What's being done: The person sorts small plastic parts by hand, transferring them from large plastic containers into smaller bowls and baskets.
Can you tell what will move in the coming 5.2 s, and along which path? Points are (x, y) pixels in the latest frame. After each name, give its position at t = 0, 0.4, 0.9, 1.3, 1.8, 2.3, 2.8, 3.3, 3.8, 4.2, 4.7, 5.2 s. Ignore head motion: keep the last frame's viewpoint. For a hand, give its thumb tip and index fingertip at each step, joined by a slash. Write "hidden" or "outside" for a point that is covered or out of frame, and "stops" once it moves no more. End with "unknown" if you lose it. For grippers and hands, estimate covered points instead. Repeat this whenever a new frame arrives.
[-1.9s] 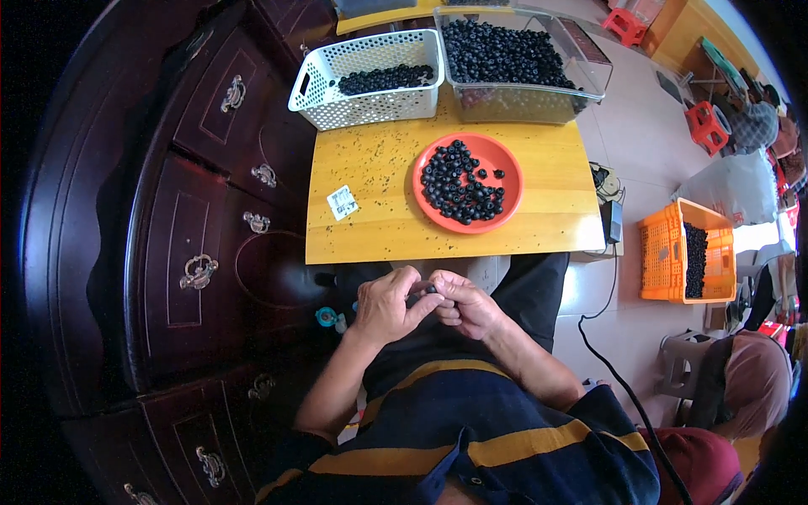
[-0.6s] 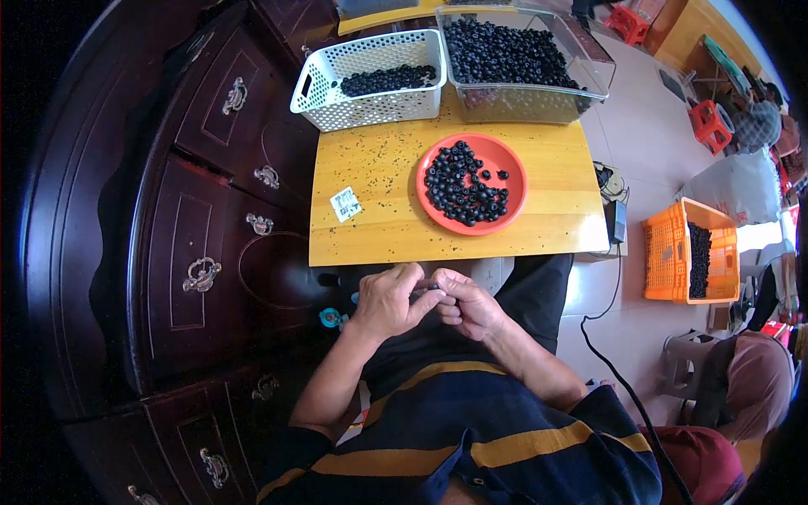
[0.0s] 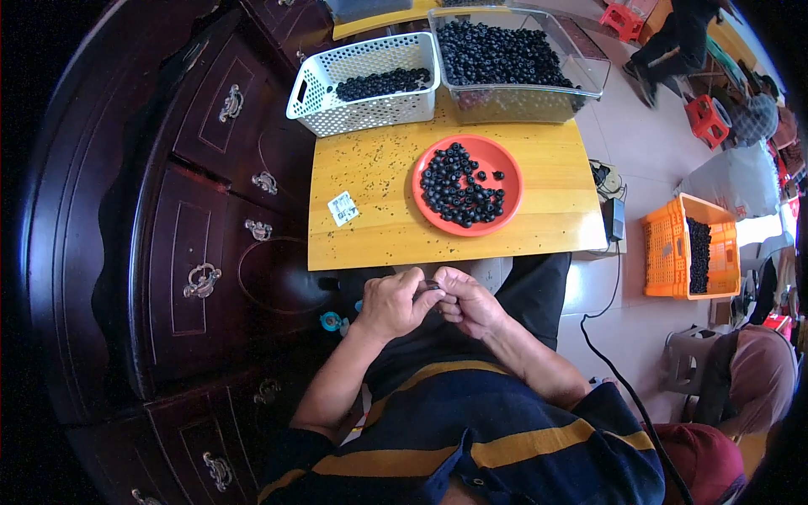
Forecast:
small metal blade: (425, 287) (419, 288) (416, 245) hidden hidden hidden hidden hidden (414, 295) stops
left hand: (444, 292)/(416, 289) (443, 288)/(423, 277) (417, 251)/(408, 241) (419, 208)/(412, 190) (445, 312)/(441, 293) (441, 306)/(439, 290) (433, 296)/(429, 284) (433, 293)/(428, 283) (437, 301)/(413, 287) stops
right hand: (441, 273)/(441, 285) (445, 266)/(440, 278) (443, 270)/(423, 281) (450, 265)/(421, 275) (443, 274)/(420, 275) (440, 276)/(422, 276) (438, 279)/(429, 289) (440, 275)/(435, 288) (439, 275)/(435, 293) stops

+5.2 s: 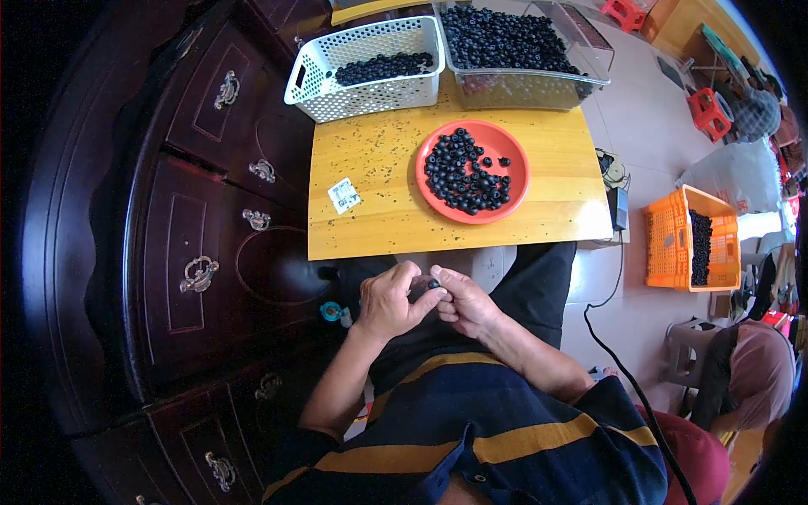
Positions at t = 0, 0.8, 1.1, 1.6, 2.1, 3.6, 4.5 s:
small black plastic cap: (433, 284) (436, 282) (438, 276) (432, 270) (340, 73) hidden hidden
small black plastic cap: hidden hidden hidden hidden (443, 284) hidden (446, 263)
left hand: (447, 291)/(415, 283) (445, 289)/(423, 286) (443, 285)/(428, 275) (440, 278)/(431, 273) (366, 105)/(353, 96) (503, 256)/(500, 248) (451, 270)/(445, 252)
right hand: (437, 266)/(437, 285) (438, 266)/(436, 283) (443, 260)/(437, 278) (443, 261)/(434, 277) (449, 260)/(428, 269) (509, 240)/(501, 260) (458, 253)/(449, 266)

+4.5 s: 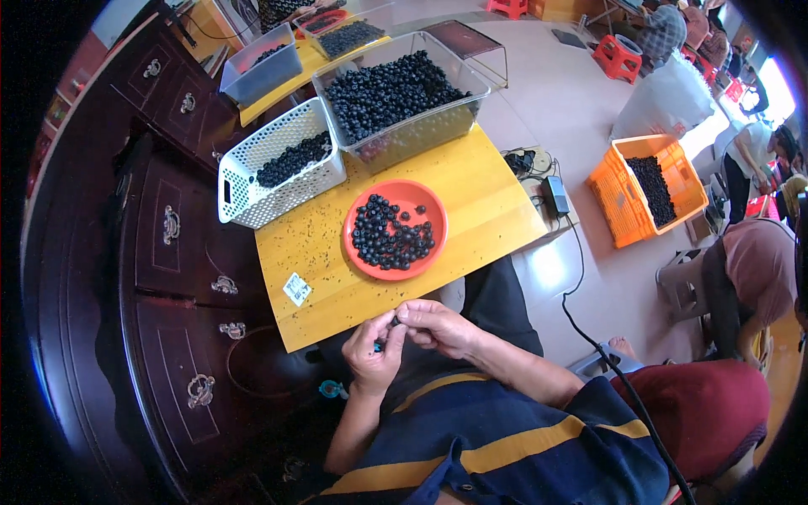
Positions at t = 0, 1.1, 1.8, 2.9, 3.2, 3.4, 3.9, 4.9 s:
small metal blade: (383, 341) (386, 319) (393, 328) (400, 325) (385, 321) (382, 320) hidden hidden
small black plastic cap: hidden hidden hidden hidden hidden hidden (420, 323) (398, 320)
left hand: (403, 325)/(391, 312) (376, 329)/(379, 325) (414, 333)/(392, 330) (411, 328)/(389, 332) (403, 317)/(388, 314) (400, 313)/(389, 304) (334, 231)/(324, 215) (406, 325)/(395, 318)
right hand: (403, 308)/(400, 322) (402, 309)/(396, 320) (411, 308)/(409, 325) (403, 310)/(408, 324) (401, 301)/(402, 314) (404, 300)/(400, 312) (417, 289)/(398, 298) (418, 289)/(416, 295)

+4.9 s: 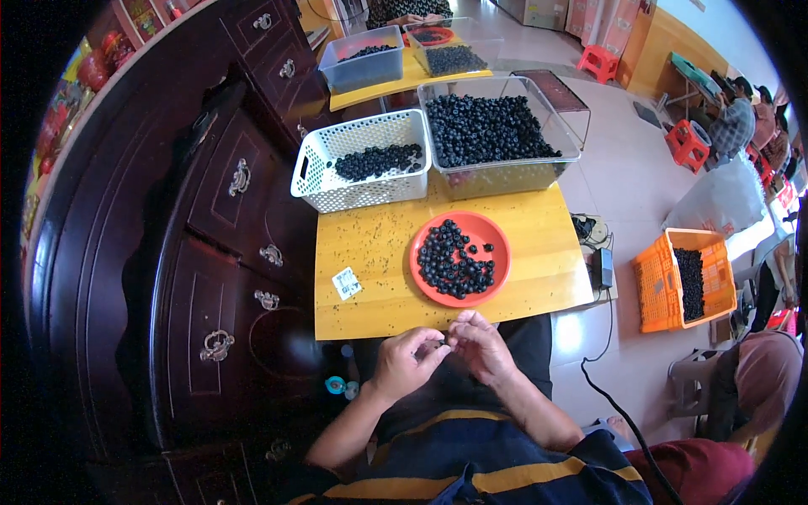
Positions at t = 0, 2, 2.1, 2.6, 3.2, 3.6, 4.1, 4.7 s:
small metal blade: hidden (440, 343) (441, 344) (421, 343) (414, 313) (409, 293) (405, 274) (414, 265)
small black plastic cap: (441, 342) (445, 342) (445, 342) (449, 334) (437, 326) hidden hidden hidden
left hand: (446, 349)/(439, 339) (457, 349)/(430, 344) (455, 349)/(429, 345) (444, 340)/(429, 335) (433, 330)/(431, 318) (369, 173)/(353, 159) (417, 280)/(406, 266) (426, 273)/(409, 261)
right hand: (466, 320)/(462, 324) (454, 331)/(447, 343) (453, 331)/(448, 343) (457, 323)/(452, 337) (450, 328)/(438, 337) (472, 296)/(470, 288) (452, 269)/(466, 238) (442, 287)/(455, 254)

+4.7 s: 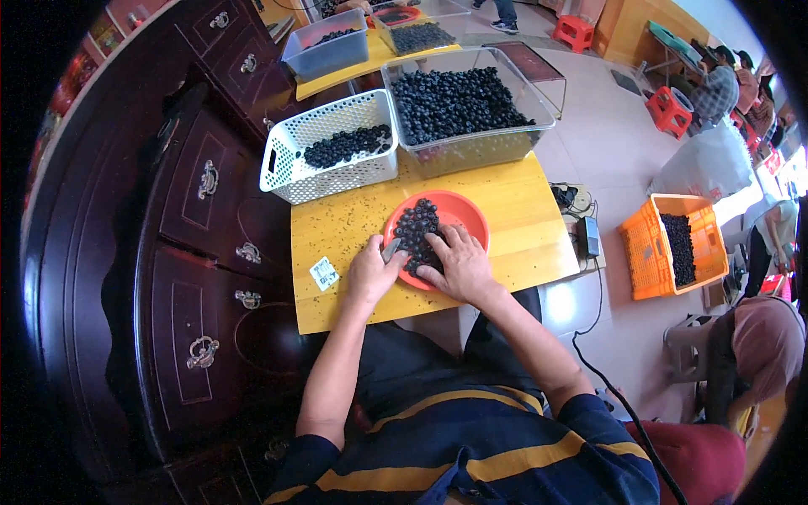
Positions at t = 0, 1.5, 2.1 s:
handful of black plastic caps: (436, 246) (445, 231) (455, 241)
right hand: (422, 269)/(432, 234) (436, 218)/(441, 224) (460, 213)/(445, 220)

